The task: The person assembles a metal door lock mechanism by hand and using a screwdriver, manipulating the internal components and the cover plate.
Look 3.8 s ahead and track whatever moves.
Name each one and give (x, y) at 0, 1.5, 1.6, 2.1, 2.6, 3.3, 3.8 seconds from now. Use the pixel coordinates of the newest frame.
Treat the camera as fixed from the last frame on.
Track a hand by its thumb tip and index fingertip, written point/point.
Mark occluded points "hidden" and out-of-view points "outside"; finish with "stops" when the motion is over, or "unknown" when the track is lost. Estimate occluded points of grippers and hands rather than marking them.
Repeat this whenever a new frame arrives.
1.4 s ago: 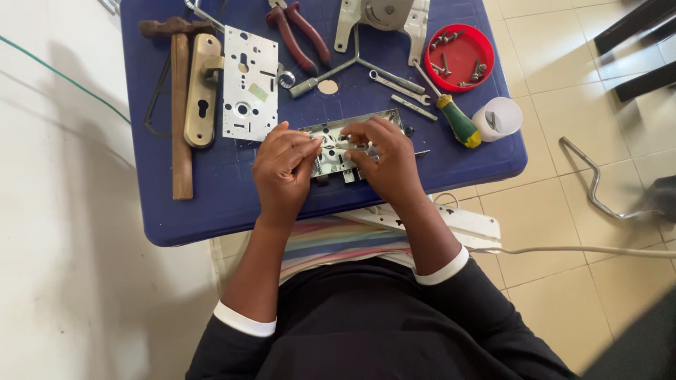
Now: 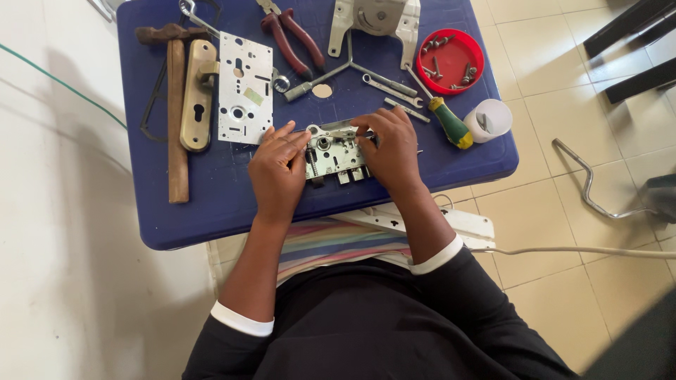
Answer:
metal lock lever with ring hub and link arm: (332, 133) (332, 135) (331, 135) (337, 137) (341, 143) stops
right hand: (359, 140)/(356, 122) (355, 143)/(356, 131) (354, 142)/(356, 131) (360, 148)/(361, 133) (360, 160)/(363, 146) (369, 159)/(365, 154) (362, 159)/(365, 153)

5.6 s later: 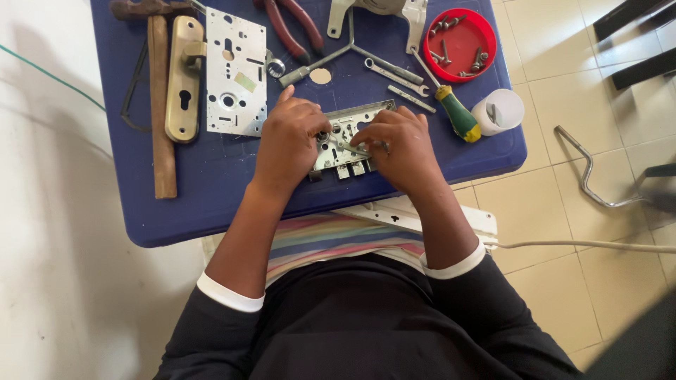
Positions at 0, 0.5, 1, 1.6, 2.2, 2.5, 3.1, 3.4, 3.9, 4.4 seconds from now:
left hand: (312, 127)/(327, 130) (310, 126)/(328, 130) (310, 129)/(328, 132) (308, 128)/(325, 129) (316, 118)/(331, 114) (314, 120)/(331, 119) (312, 125)/(331, 124) (313, 123)/(327, 123) (311, 125)/(320, 126) (310, 124)/(319, 125)
right hand: (372, 149)/(354, 144) (372, 148)/(359, 138) (372, 149)/(361, 141) (372, 144)/(365, 132) (341, 147)/(339, 120) (356, 141)/(343, 120) (360, 151)/(351, 122) (362, 148)/(348, 122) (361, 150)/(337, 123) (374, 142)/(351, 120)

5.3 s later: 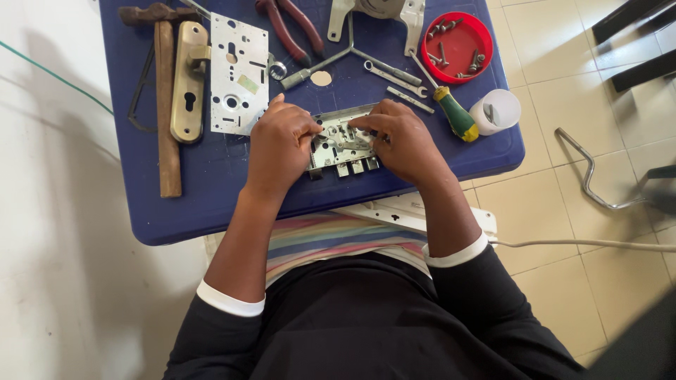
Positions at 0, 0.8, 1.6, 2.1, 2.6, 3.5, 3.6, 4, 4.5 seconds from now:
metal lock lever with ring hub and link arm: (340, 141) (336, 135) (332, 137) (331, 135) (331, 134) (329, 133) stops
left hand: (309, 128)/(319, 129) (301, 126)/(311, 124) (302, 136)/(309, 134) (302, 137)/(311, 134) (305, 141)/(312, 138) (305, 141)/(311, 138) (306, 140)/(311, 137) (309, 148)/(305, 134) (303, 136)/(301, 127)
right hand: (376, 142)/(351, 124) (356, 149)/(345, 119) (341, 148)/(330, 126) (340, 147)/(331, 124) (339, 146)/(329, 125) (331, 141)/(324, 127) (330, 140)/(330, 128) stops

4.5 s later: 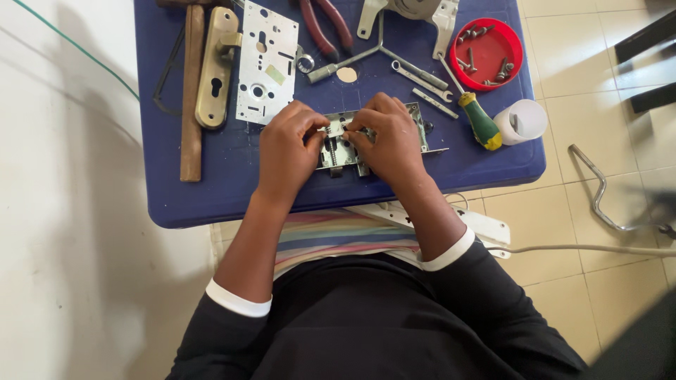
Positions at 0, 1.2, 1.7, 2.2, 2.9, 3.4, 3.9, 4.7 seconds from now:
left hand: (325, 133)/(324, 124) (324, 130)/(330, 129) (323, 130)/(337, 130) (336, 149)/(330, 122) (342, 173)/(327, 129) (335, 174)/(322, 98) (335, 166)/(326, 105) (342, 172)/(329, 119)
right hand: (346, 136)/(354, 128) (356, 144)/(352, 119) (349, 137)/(347, 122) (376, 137)/(374, 123) (378, 137)/(377, 126) (374, 125)/(389, 89) (381, 123)/(387, 91) (343, 139)/(345, 123)

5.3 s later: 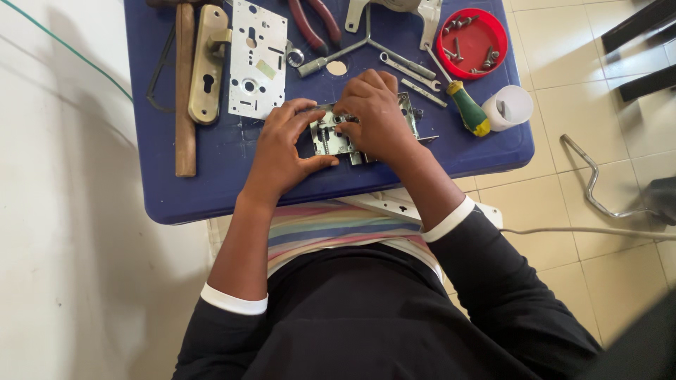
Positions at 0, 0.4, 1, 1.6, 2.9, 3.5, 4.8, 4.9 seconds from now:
left hand: (337, 164)/(323, 113) (338, 164)/(325, 121) (335, 165)/(325, 121) (335, 163)/(323, 119) (337, 131)/(339, 113) (332, 128)/(342, 112) (334, 134)/(341, 124) (334, 134)/(341, 123)
right hand: (337, 132)/(338, 116) (337, 130)/(338, 118) (336, 120)/(341, 116) (354, 111)/(352, 100) (394, 125)/(394, 112) stops

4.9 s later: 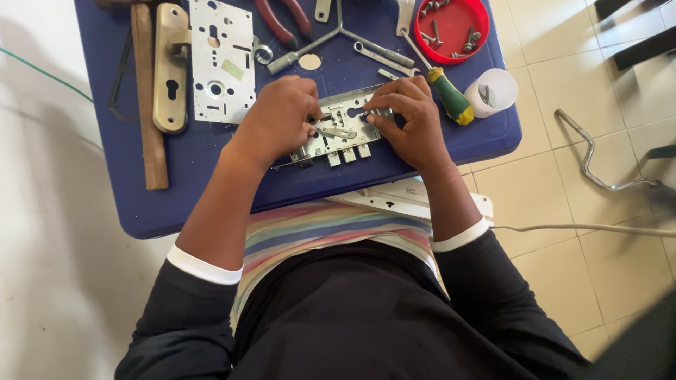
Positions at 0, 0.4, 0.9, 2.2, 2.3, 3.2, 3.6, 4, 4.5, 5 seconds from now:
metal lock lever with ring hub and link arm: (325, 129) (325, 127) (326, 128) (321, 125) (321, 125) (321, 125) (321, 125) (321, 125) (321, 125) (315, 120)
square metal spindle bar: (402, 82) (402, 82) (402, 82) (404, 82) (406, 80) (318, 101) (319, 102) (315, 103) (313, 102) hidden
left hand: (313, 132)/(318, 120) (319, 133)/(316, 112) (321, 135)/(313, 120) (244, 110)/(252, 101) (247, 109)/(254, 99) (264, 109)/(266, 100) (270, 109)/(270, 101) (285, 116)/(276, 99) (320, 166)/(293, 92) (317, 161)/(293, 94)
right hand: (370, 119)/(369, 107) (370, 120)/(368, 108) (370, 120)/(368, 107) (415, 89)/(417, 74) (412, 90)/(415, 76) (325, 103)/(323, 96) (327, 101)/(323, 97) (319, 111)/(319, 108) (303, 97)/(321, 92) (304, 96)/(332, 103)

